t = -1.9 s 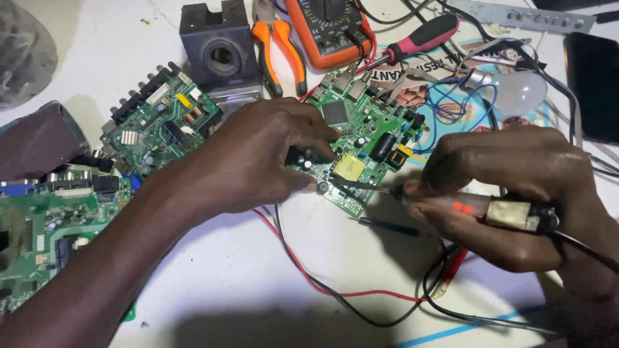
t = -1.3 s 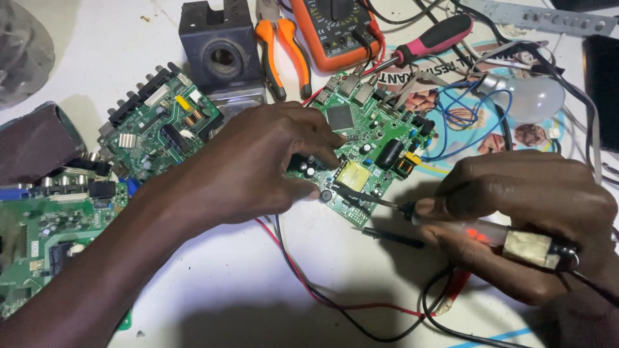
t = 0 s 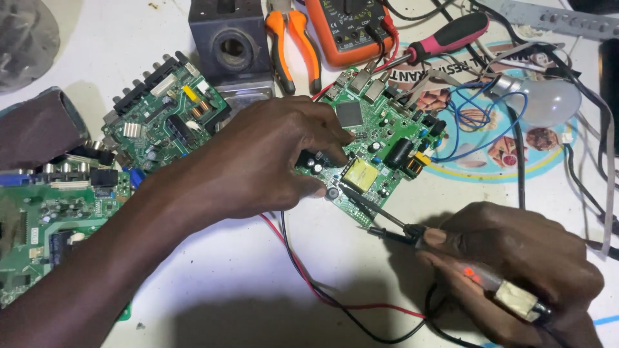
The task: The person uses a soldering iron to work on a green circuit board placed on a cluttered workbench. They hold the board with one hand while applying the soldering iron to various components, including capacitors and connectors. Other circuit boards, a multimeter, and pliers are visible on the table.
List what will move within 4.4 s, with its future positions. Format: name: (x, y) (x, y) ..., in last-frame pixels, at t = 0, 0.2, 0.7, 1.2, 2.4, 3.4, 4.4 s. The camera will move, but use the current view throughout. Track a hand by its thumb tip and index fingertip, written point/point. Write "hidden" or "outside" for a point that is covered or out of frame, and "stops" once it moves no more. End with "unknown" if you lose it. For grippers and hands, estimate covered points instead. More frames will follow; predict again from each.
soldering iron with red light: (464, 270) (468, 278) (451, 297) (448, 297) (412, 304) (409, 307) (442, 300)
green circuit board with square black chip: (372, 143) (376, 144) (387, 142) stops
left hand: (318, 191)/(346, 163) (323, 204)/(352, 166) (343, 206)/(364, 170) (347, 205)/(368, 167) stops
right hand: (430, 264)/(422, 250) (429, 272)/(443, 252) (429, 280)/(451, 269) (439, 302)/(443, 277) (407, 293)/(410, 293) (398, 292)/(420, 291) (441, 291)/(438, 274)

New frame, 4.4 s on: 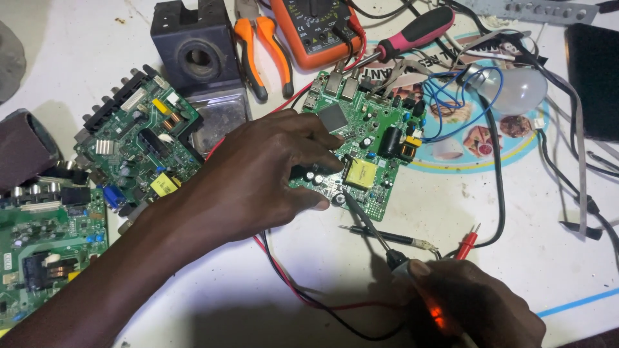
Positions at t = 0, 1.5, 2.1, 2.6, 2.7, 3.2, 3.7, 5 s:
soldering iron with red light: (422, 293) (398, 285) (393, 278) (417, 241) (418, 242) (413, 237) (406, 240) (413, 220)
green circuit board with square black chip: (360, 141) (346, 141) (332, 137) (334, 131) (335, 132) (332, 129) stops
left hand: (328, 208)/(343, 167) (303, 199)/(326, 162) (288, 195)/(314, 159) (285, 185)/(317, 152) (284, 185)/(317, 150) (280, 182)/(316, 147) (283, 182)/(314, 144) (287, 181)/(317, 140)
right hand: (421, 284)/(417, 268) (366, 273)/(386, 260) (355, 260)/(377, 259) (390, 250)/(392, 224) (392, 248)/(399, 224) (387, 240)/(402, 224) (371, 238)/(384, 225) (387, 232)/(386, 212)

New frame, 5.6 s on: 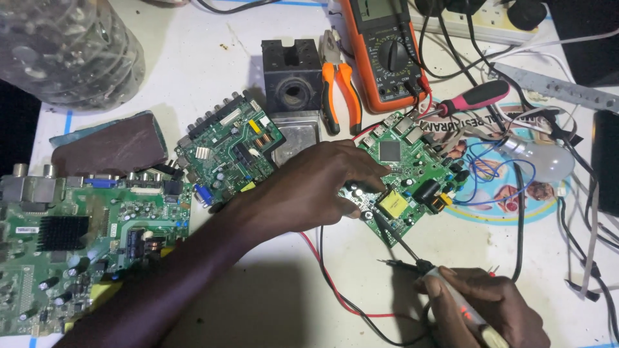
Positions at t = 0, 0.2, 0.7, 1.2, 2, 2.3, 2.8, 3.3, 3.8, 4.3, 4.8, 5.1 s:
soldering iron with red light: (450, 293) (438, 309) (424, 315) (416, 316) (426, 315) (432, 314) (423, 315) (428, 313) (426, 312) (422, 314) (414, 316) (418, 311)
left hand: (359, 219)/(385, 189) (363, 219)/(388, 192) (371, 228)/(390, 196) (373, 227)/(389, 196) stops
right hand: (434, 276)/(443, 278) (418, 290)/(411, 310) (416, 308)/(419, 297) (409, 295)/(409, 329) (405, 308)/(422, 325) (416, 318)/(424, 296) (407, 310)/(427, 289) (418, 308)/(433, 291) (409, 299)/(425, 291) (423, 318)/(417, 303) (396, 320)/(414, 291) (399, 312)/(410, 288)

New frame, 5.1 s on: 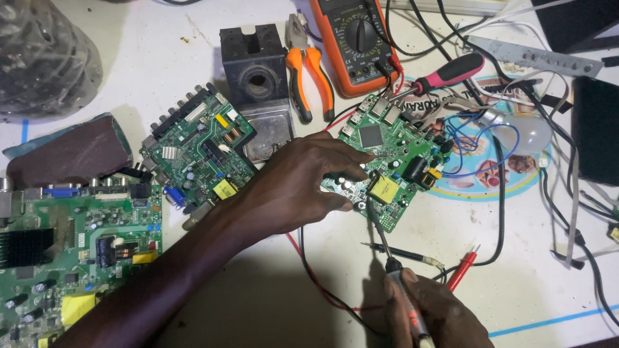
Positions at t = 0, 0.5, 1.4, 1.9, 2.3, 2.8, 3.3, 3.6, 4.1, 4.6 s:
soldering iron with red light: (404, 295) (427, 289) (408, 298) (422, 298) (423, 301) (424, 301) (427, 296) stops
small green circuit board with silver heatsink and blue port: (198, 150) (198, 150) (198, 150) (198, 150) (198, 150) (207, 173) (175, 132) (168, 108) (179, 109) (179, 109)
left hand: (353, 210)/(368, 178) (351, 210)/(367, 179) (355, 211)/(371, 180) (333, 155)/(349, 132) (278, 235)/(271, 224) (223, 253)/(220, 160) (192, 181)/(177, 141) (196, 178)/(200, 151) (246, 179)/(250, 180) (248, 183)/(251, 187)
right hand: (386, 298)/(395, 273) (409, 278)/(421, 268) (391, 284)/(400, 281) (409, 280)/(416, 276) (408, 277)/(416, 279) (405, 277)/(415, 280) (409, 279)/(419, 274) (411, 279)/(418, 275) (414, 278)/(422, 275) (412, 278)/(423, 274)

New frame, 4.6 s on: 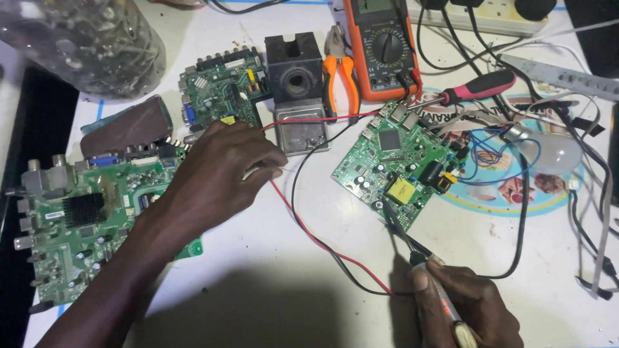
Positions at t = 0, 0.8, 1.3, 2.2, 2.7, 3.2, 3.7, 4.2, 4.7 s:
soldering iron with red light: (436, 289) (457, 298) (463, 307) (475, 304) (439, 297) (431, 293) stops
left hand: (276, 170)/(278, 174) (287, 161)/(283, 153) (416, 282)/(402, 265) (389, 226)/(382, 195) (388, 199)/(402, 183) (364, 193)/(405, 181) (366, 191)/(403, 178) (369, 191)/(402, 178) (364, 190)/(402, 177)
right hand: (420, 273)/(431, 271) (442, 283)/(453, 279) (426, 306)/(433, 279) (471, 308)/(434, 279) (429, 287)/(433, 275) (419, 283)/(426, 271) stops

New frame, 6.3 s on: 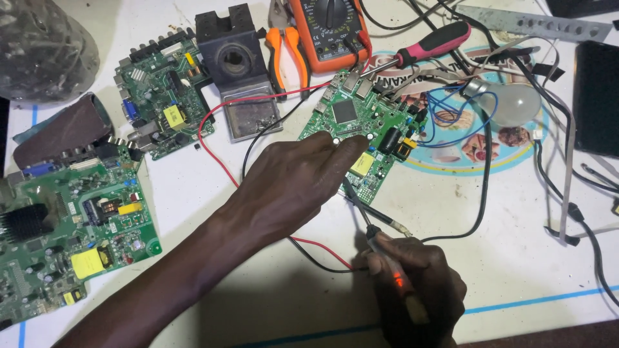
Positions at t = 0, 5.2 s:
left hand: (297, 170)/(359, 141) (325, 176)/(328, 146)

